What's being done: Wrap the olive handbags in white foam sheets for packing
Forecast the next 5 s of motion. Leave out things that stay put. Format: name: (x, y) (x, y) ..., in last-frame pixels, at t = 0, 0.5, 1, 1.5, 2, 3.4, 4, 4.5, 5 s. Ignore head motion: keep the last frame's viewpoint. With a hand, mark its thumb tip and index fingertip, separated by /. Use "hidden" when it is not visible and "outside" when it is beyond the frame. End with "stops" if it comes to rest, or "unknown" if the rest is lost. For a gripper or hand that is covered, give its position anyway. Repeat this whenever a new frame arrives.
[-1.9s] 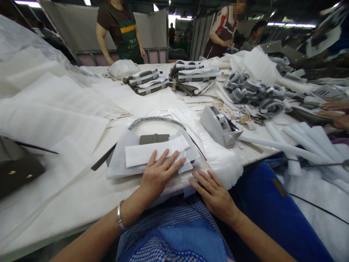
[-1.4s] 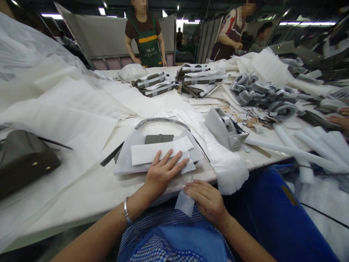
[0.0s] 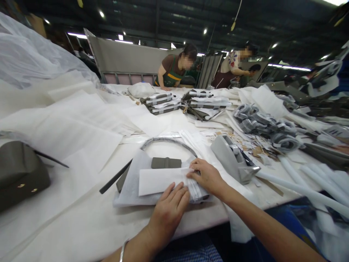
piece of clear tape: hidden hidden hidden (239, 154) (266, 176) (183, 171) (183, 166) (184, 165) (185, 168)
left hand: (186, 201)/(190, 195) (186, 199)/(191, 193) (182, 198)/(192, 188) stops
right hand: (189, 173)/(189, 175) (187, 167)/(190, 164) (228, 152)/(226, 148) (236, 150)/(240, 155) (270, 174)/(269, 179) (183, 174)/(186, 170) (182, 171)/(184, 163) (182, 163)/(181, 159) (182, 168)/(180, 162)

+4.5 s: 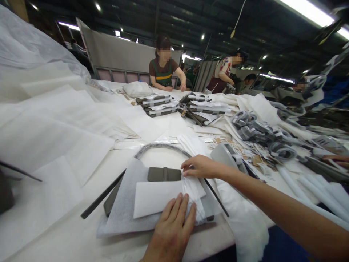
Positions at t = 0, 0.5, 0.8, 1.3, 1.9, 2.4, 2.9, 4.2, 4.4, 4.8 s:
olive handbag wrapped in white foam: (162, 196) (163, 196) (163, 196) (166, 194) (165, 194) (164, 184) (163, 174) (159, 171) (161, 170) (168, 173)
thin white wrapping strip: (195, 199) (197, 203) (195, 202) (194, 198) (195, 198) (190, 173) (186, 163) (185, 159) (184, 159) (193, 161)
thin white wrapping strip: hidden hidden hidden hidden hidden hidden (231, 203) (165, 250) (167, 253) (168, 260)
left hand: (192, 223)/(195, 206) (192, 221)/(196, 205) (192, 222)/(196, 204) (134, 221)/(160, 209) (129, 225)/(157, 208) (139, 215)/(152, 195) (136, 203)/(146, 188) (130, 199)/(141, 182) (130, 200)/(140, 183) (141, 199)/(155, 182)
right hand: (183, 176)/(181, 170) (182, 181)/(180, 173) (197, 223)/(189, 192) (196, 224)/(191, 197) (193, 248)/(186, 230) outside/(182, 236) (227, 195)/(222, 183) (157, 205)/(152, 186) (163, 193)/(159, 183) (174, 197)/(169, 184)

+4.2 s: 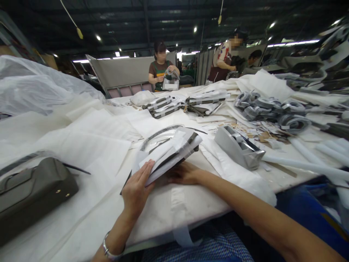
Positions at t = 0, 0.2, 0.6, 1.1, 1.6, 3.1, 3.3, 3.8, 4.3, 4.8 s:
olive handbag wrapped in white foam: (165, 154) (167, 154) (172, 155) (179, 163) (178, 163) (180, 173) (181, 173) (179, 174) (184, 176) (183, 175)
thin white wrapping strip: (184, 143) (184, 143) (191, 143) (202, 154) (201, 154) hidden hidden hidden (205, 171) (207, 171)
thin white wrapping strip: (180, 211) (181, 211) (180, 211) (182, 222) (181, 224) (169, 151) (165, 148) (162, 149) (160, 173) (165, 177)
left hand: (148, 177)/(153, 162) (148, 178)/(152, 163) (155, 176)/(162, 161) (169, 188)/(175, 170) (165, 181)/(172, 170) (173, 194)/(182, 184) (173, 193)/(182, 184) (173, 193)/(181, 184) (177, 194)/(181, 188) (171, 196)/(176, 190)
right hand: (169, 182)/(164, 169) (172, 172)/(169, 166) (179, 170)/(175, 165) (190, 172)/(184, 170) (186, 175)/(186, 175) (161, 151)/(167, 150) (159, 145)/(164, 145) (161, 153)/(161, 150) (166, 179)/(156, 181) (175, 192)/(164, 193)

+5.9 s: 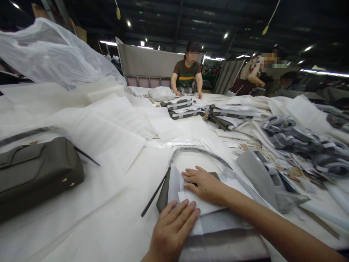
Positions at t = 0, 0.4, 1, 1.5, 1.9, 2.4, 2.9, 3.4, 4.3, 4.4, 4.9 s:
olive handbag wrapped in white foam: (204, 197) (205, 198) (213, 195) (218, 193) (220, 194) (213, 194) (213, 196) (209, 192) (215, 196) (216, 197) (215, 193)
thin white wrapping strip: (246, 204) (245, 201) (244, 199) (244, 191) (250, 195) hidden hidden hidden (248, 195) (248, 196) (246, 192)
thin white wrapping strip: (187, 200) (188, 200) (192, 196) outside outside outside outside outside outside outside outside
left hand: (188, 223)/(200, 211) (189, 221)/(200, 210) (180, 220)/(202, 212) (188, 224)/(209, 209) (195, 221)/(210, 210) (193, 219)/(208, 209) (196, 219)/(208, 209) (198, 223)/(209, 212) (193, 222)/(210, 213) (194, 222)/(210, 213) (193, 218)/(209, 210)
right hand: (184, 186)/(179, 183) (191, 191)/(184, 188) outside/(197, 257) outside (207, 189)/(200, 179) (188, 176)/(185, 178) (187, 166)/(190, 173) (178, 174)/(183, 179) outside/(200, 260) outside outside

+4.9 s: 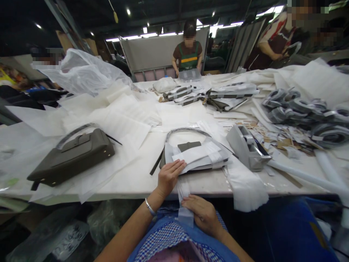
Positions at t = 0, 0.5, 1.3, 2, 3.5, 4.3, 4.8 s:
olive handbag wrapped in white foam: (193, 155) (192, 154) (185, 152) (187, 153) (192, 152) (189, 152) (186, 152)
thin white wrapping strip: (214, 153) (213, 153) (204, 149) (208, 150) (213, 150) (211, 150) (206, 150)
thin white wrapping strip: (185, 204) (187, 187) (180, 161) (179, 156) (177, 154) (176, 153) (176, 159)
piece of clear tape: hidden hidden hidden hidden (271, 160) (272, 164) (194, 152)
left hand: (177, 169)/(187, 164) (179, 173)/(186, 165) (172, 173)/(178, 166) (181, 170)/(181, 163) (180, 170)/(182, 159) (180, 170)/(182, 159) (178, 168)/(181, 162)
right hand: (192, 207)/(179, 205) (194, 182)/(181, 181) (177, 153)/(179, 155) (176, 152)/(178, 149) (277, 159)/(276, 164) (276, 169)/(272, 168) (198, 155)/(193, 153)

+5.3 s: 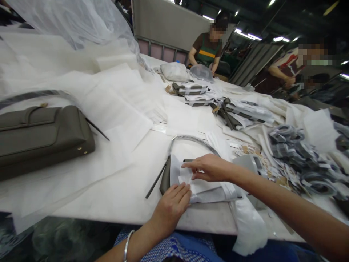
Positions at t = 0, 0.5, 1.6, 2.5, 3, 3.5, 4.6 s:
olive handbag wrapped in white foam: (199, 182) (198, 178) (200, 178) (200, 181) (202, 183) (206, 180) (194, 180)
thin white wrapping strip: (228, 189) (223, 182) (225, 182) hidden hidden (232, 185) (215, 191)
thin white wrapping strip: (185, 180) (183, 181) (184, 182) (184, 178) (187, 180) (188, 177) (174, 179)
piece of clear tape: (184, 171) (175, 166) (176, 159) (181, 166) (182, 167) hidden hidden
left hand: (190, 201)/(192, 193) (189, 199)/(191, 190) (190, 199)/(191, 190) (190, 200)/(192, 192) (190, 202)/(194, 194) (205, 205)/(207, 188) (165, 181)/(173, 166)
right hand: (193, 177)/(182, 168) (181, 170)/(172, 165) (178, 167)/(175, 157) (177, 172)/(181, 166) (179, 166)/(181, 165) (237, 194)/(237, 181) (222, 184)/(219, 173)

